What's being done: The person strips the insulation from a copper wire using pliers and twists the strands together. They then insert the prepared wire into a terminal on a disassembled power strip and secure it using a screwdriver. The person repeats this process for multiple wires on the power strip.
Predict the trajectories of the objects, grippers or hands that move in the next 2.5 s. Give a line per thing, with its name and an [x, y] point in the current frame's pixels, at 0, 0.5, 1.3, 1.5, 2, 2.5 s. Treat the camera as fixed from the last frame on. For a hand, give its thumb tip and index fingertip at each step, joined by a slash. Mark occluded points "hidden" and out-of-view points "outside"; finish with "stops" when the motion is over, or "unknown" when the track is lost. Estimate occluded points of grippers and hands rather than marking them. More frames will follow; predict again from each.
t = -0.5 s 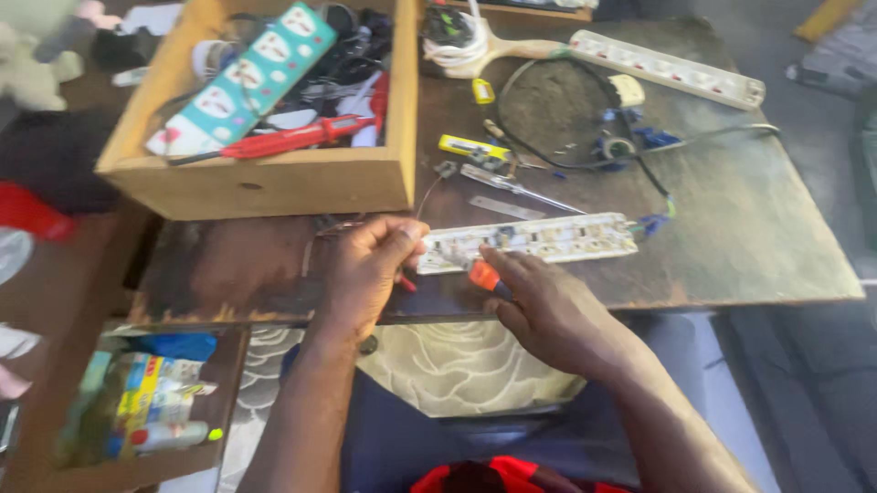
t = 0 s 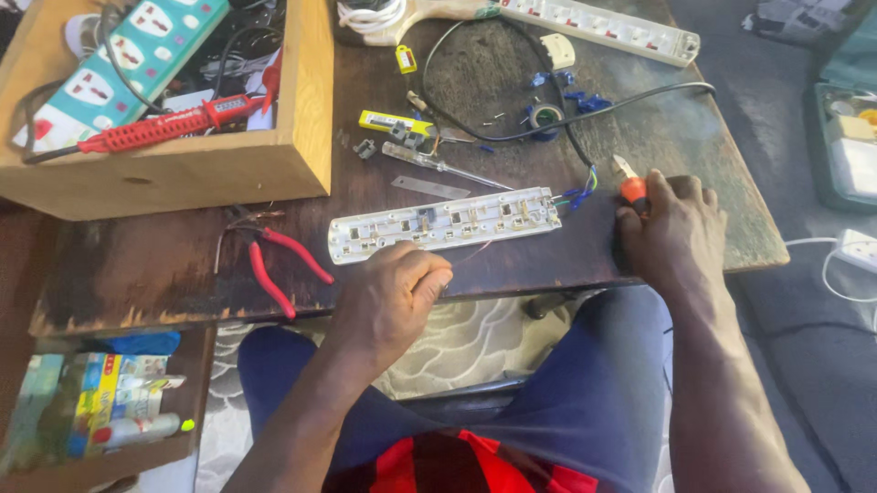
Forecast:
orange-handled cutting pliers: [634, 196] [663, 227] stops
thin copper wire: [467, 257] [437, 292] [417, 309] [413, 303] [416, 302] [424, 305]
left hand: [449, 277]/[442, 271] [428, 305]/[426, 282] [399, 323]/[393, 310] [398, 304]/[393, 304] [382, 316]/[372, 300] [414, 306]/[399, 306]
right hand: [621, 211]/[651, 171] [451, 298]/[453, 285] [432, 309]/[434, 310] [428, 305]/[433, 298] [434, 306]/[436, 301] [436, 310]/[436, 310]

